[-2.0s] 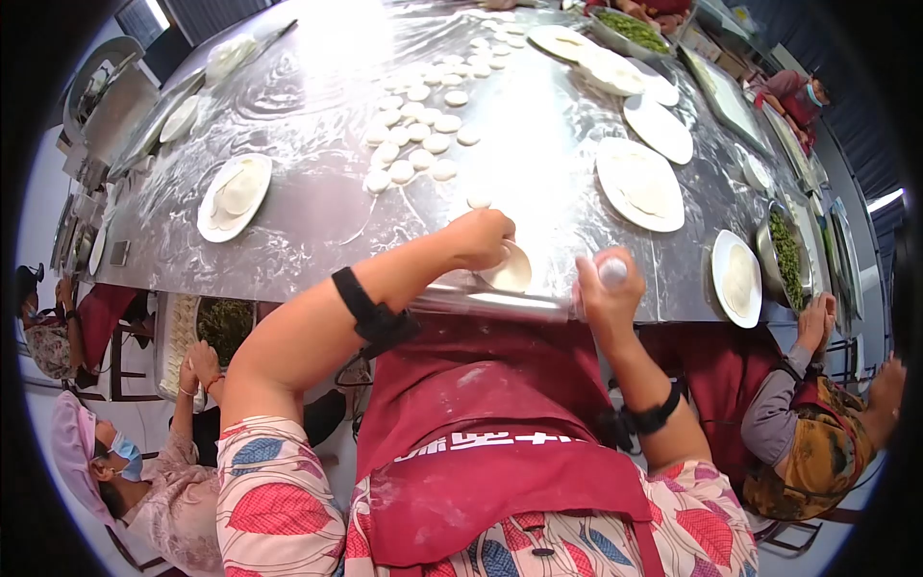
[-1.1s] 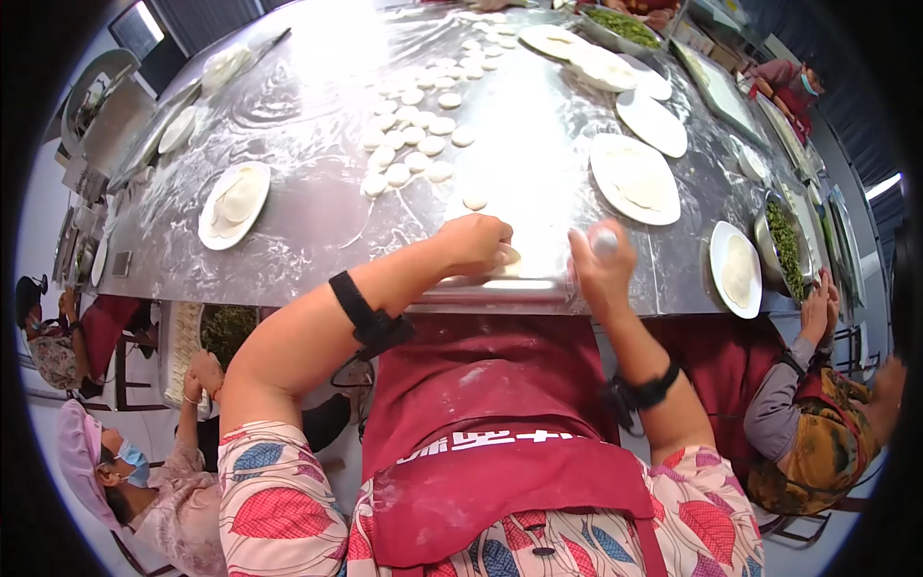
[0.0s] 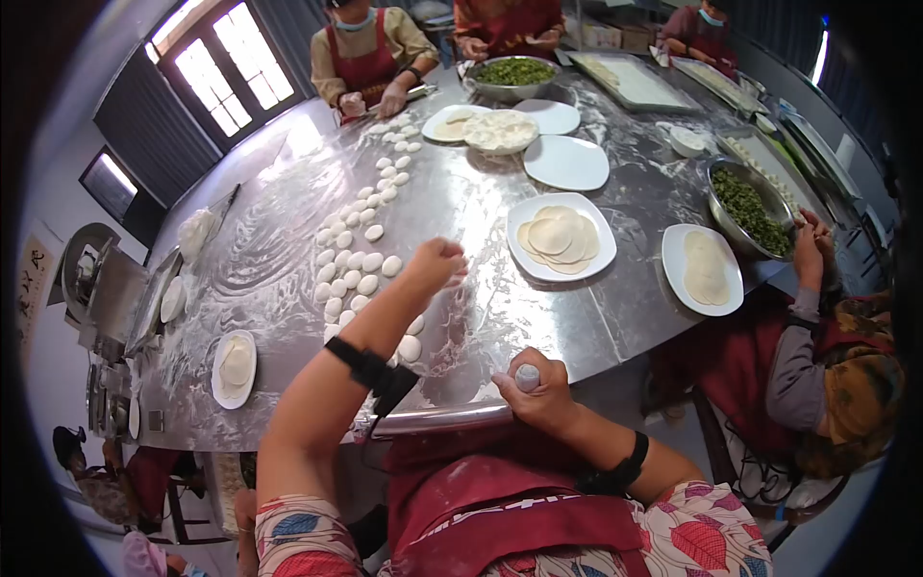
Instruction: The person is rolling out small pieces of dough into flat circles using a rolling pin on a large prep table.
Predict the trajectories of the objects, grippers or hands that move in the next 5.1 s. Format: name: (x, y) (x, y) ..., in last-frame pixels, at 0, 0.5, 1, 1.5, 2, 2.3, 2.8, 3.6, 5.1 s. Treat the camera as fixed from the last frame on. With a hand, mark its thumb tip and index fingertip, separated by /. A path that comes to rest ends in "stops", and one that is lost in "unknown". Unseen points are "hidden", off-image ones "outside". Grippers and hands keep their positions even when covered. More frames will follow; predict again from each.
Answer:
steel rolling pin with handle: (450, 418) (440, 424) (438, 415) (441, 409) (439, 386) (445, 407) (443, 383) (447, 404) (443, 378)
round dough piece: (414, 323) (411, 348) (433, 381) (439, 382) (442, 374) (445, 378) (444, 369) (447, 381) (442, 361)
left hand: (465, 258)/(461, 253) (423, 326)/(412, 317) (431, 373)/(430, 365) (426, 375)/(426, 371) (435, 369)/(436, 363) (433, 371)/(436, 364) (439, 369)/(438, 364) (440, 375)/(441, 371) (442, 357)/(444, 352)
right hand: (494, 376)/(511, 374) (495, 374)/(512, 377) (496, 363)/(509, 364) (489, 341)/(503, 341) (472, 311)/(486, 312) (493, 341)/(506, 343) (478, 312)/(491, 311) (494, 340)/(508, 340) (475, 304)/(488, 304)

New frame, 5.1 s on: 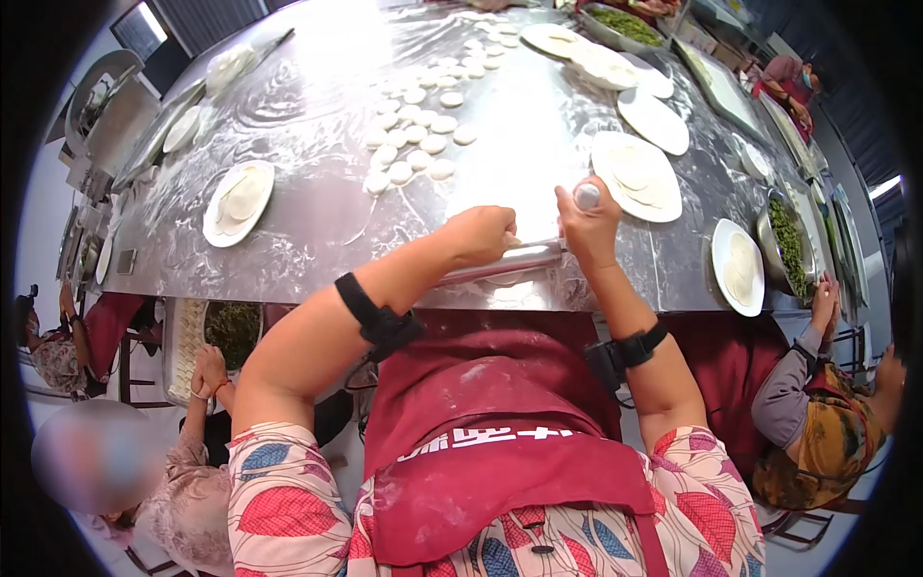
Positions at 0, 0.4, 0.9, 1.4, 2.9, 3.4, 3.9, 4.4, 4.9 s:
steel rolling pin with handle: (498, 261) (495, 267) (500, 298) (531, 288) (498, 294) (496, 264) (496, 270) (494, 261) (491, 258)
round dough piece: (512, 241) (503, 248) (506, 256) (675, 175) (620, 166) (620, 166) hidden hidden hidden
round dough piece: hidden hidden hidden hidden (484, 274) (489, 247) (497, 253) (503, 240) (504, 238)
left hand: (507, 239)/(506, 234) (496, 242)/(498, 236) (497, 250)/(492, 234) (640, 168)/(631, 168) (488, 267)/(488, 250) (490, 242)/(488, 232) (486, 245)/(487, 239) (498, 243)/(496, 237) (500, 240)/(499, 235)
right hand: (561, 198)/(575, 202) (563, 204)/(580, 212) (570, 264)/(590, 270) (576, 256)/(591, 254) (573, 241)/(588, 249) (560, 197)/(576, 203) (564, 205)/(579, 210) (557, 188)/(573, 193) (551, 184)/(566, 186)

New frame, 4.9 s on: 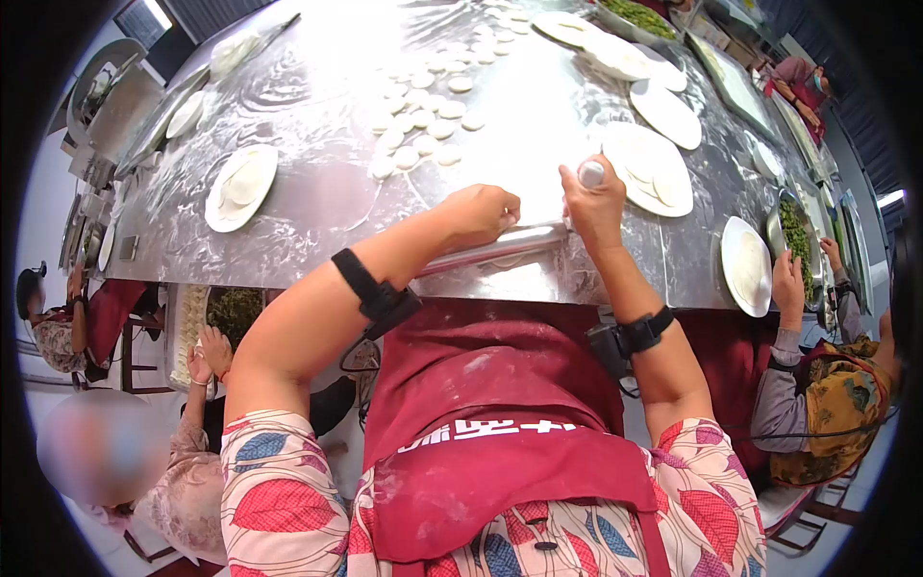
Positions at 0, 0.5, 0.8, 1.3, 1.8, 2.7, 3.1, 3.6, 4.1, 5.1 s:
steel rolling pin with handle: (498, 247) (502, 249) (505, 263) (506, 258) (503, 254) (516, 288) (525, 281) (522, 261) (526, 259) (489, 264)
round dough piece: (512, 226) (515, 226) (517, 244) (520, 237) (518, 234) (537, 232) (644, 161) stops
left hand: (507, 228)/(506, 224) (508, 223)/(505, 223) (507, 239)/(503, 238) (513, 234)/(509, 232) (518, 230)/(512, 227) (560, 205)/(554, 203) (581, 148)/(573, 147) (494, 285)/(474, 261) (494, 284)/(475, 258) (432, 222)/(432, 205)
right hand: (562, 173)/(577, 176) (565, 176)/(582, 180) (577, 203)/(594, 209) (573, 194)/(589, 198) (570, 189)/(586, 194) (581, 268)/(596, 275) (589, 243)/(601, 251) (580, 200)/(591, 210) (583, 198)/(591, 205) (582, 192)/(590, 208)

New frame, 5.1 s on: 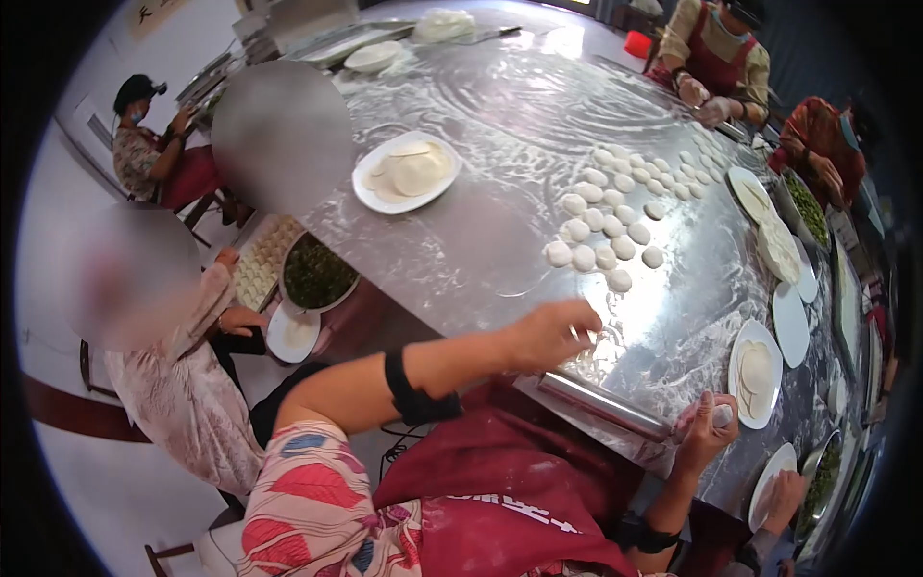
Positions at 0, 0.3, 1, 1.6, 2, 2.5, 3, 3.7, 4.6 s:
round dough piece: (557, 254) (557, 254) (557, 254) (552, 296) (613, 374) (616, 383) (620, 386) (626, 386) (632, 386)
left hand: (589, 350)/(595, 333) (565, 214)/(549, 179) (643, 240)/(644, 235) (555, 300)/(546, 281) (619, 370)/(621, 361) (625, 373)/(626, 366) (629, 381)/(630, 374) (628, 384)/(627, 378) (633, 390)/(629, 383)
right hand: (710, 391)/(707, 406) (707, 392)/(708, 407) (702, 394)/(705, 407) (697, 414)/(700, 428) (696, 416)/(698, 431) (702, 398)/(703, 414) (697, 408)/(700, 422) (700, 390)/(707, 398) (701, 388)/(708, 400)

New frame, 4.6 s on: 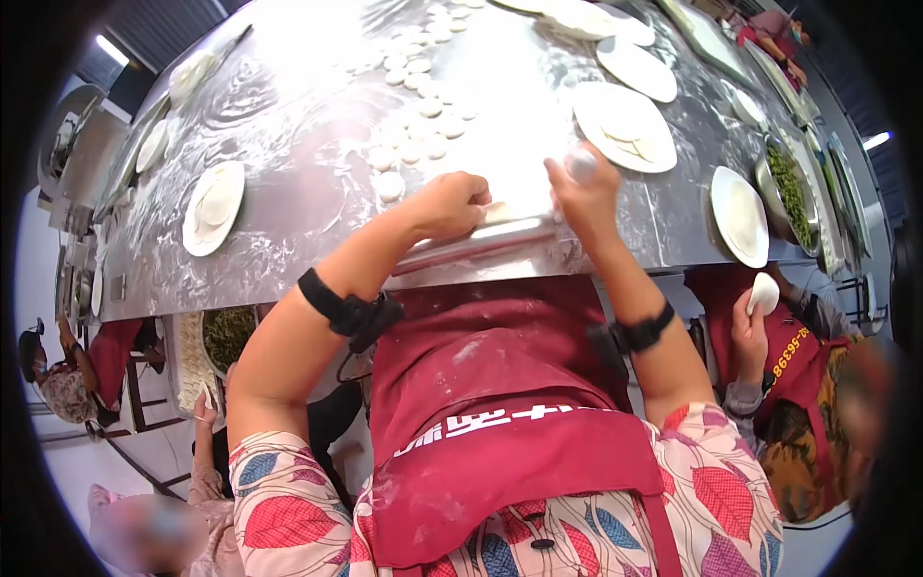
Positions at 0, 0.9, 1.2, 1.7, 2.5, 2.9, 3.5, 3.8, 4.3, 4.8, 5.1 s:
steel rolling pin with handle: (479, 241) (482, 241) (482, 257) (480, 268) (517, 253) (498, 256) (487, 263) (500, 257) (470, 251) (477, 246) (481, 259)
round dough piece: (495, 212) (500, 215) (498, 221) (496, 230) (571, 160) (623, 119) (623, 119) (623, 119) (623, 119) hidden hidden
round dough piece: hidden hidden hidden hidden hidden hidden (448, 144) (499, 212) (477, 219) (482, 225) (484, 228)
left hand: (486, 213)/(481, 211) (487, 213)/(483, 210) (485, 207)/(482, 204) (479, 212)/(482, 208) (586, 129)/(580, 128) (480, 110)/(487, 101) (459, 114)/(464, 111) (502, 199)/(499, 187) (469, 206)/(468, 202) (469, 219)/(472, 215) (473, 212)/(472, 210)
right hand: (548, 163)/(566, 168) (548, 168)/(567, 172) (553, 189)/(572, 195) (561, 201)/(577, 209) (564, 215)/(584, 219) (561, 217)/(579, 219) (561, 207)/(580, 218) (563, 192)/(582, 190) (547, 173)/(563, 183) (551, 173)/(571, 185) (557, 195)/(575, 206)

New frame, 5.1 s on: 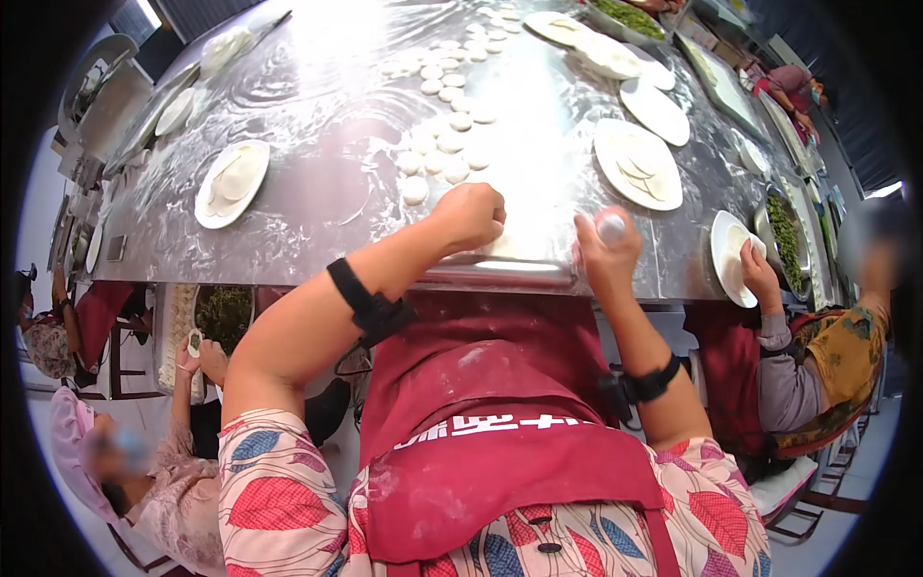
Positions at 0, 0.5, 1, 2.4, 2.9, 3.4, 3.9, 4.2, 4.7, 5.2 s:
steel rolling pin with handle: (498, 270) (499, 276) (500, 276) (501, 261) (499, 251) (496, 238) (520, 273) (539, 268) (522, 272) (504, 274)
round dough piece: (502, 242) (509, 241) (514, 243) (520, 237) (518, 231) (500, 221) (538, 226) (648, 170) stops
round dough piece: hidden hidden hidden hidden hidden hidden (496, 153) (499, 155) (504, 159) (490, 172)
left hand: (494, 225)/(492, 223) (495, 227)/(496, 224) (494, 235)/(500, 233) (510, 235)/(507, 231) (513, 230)/(511, 228) (494, 220)/(494, 221) (542, 207)/(537, 205) (630, 139)/(619, 135) (487, 187)/(503, 177) (482, 166)/(486, 160)
right hand: (576, 219)/(591, 231) (577, 228)/(595, 241) (576, 231)/(590, 237) (575, 205)/(591, 213) (567, 188)/(584, 198) (559, 170)/(574, 176) (585, 243)/(600, 254) (585, 241)/(601, 244) (584, 229)/(599, 234) (581, 222)/(597, 233)

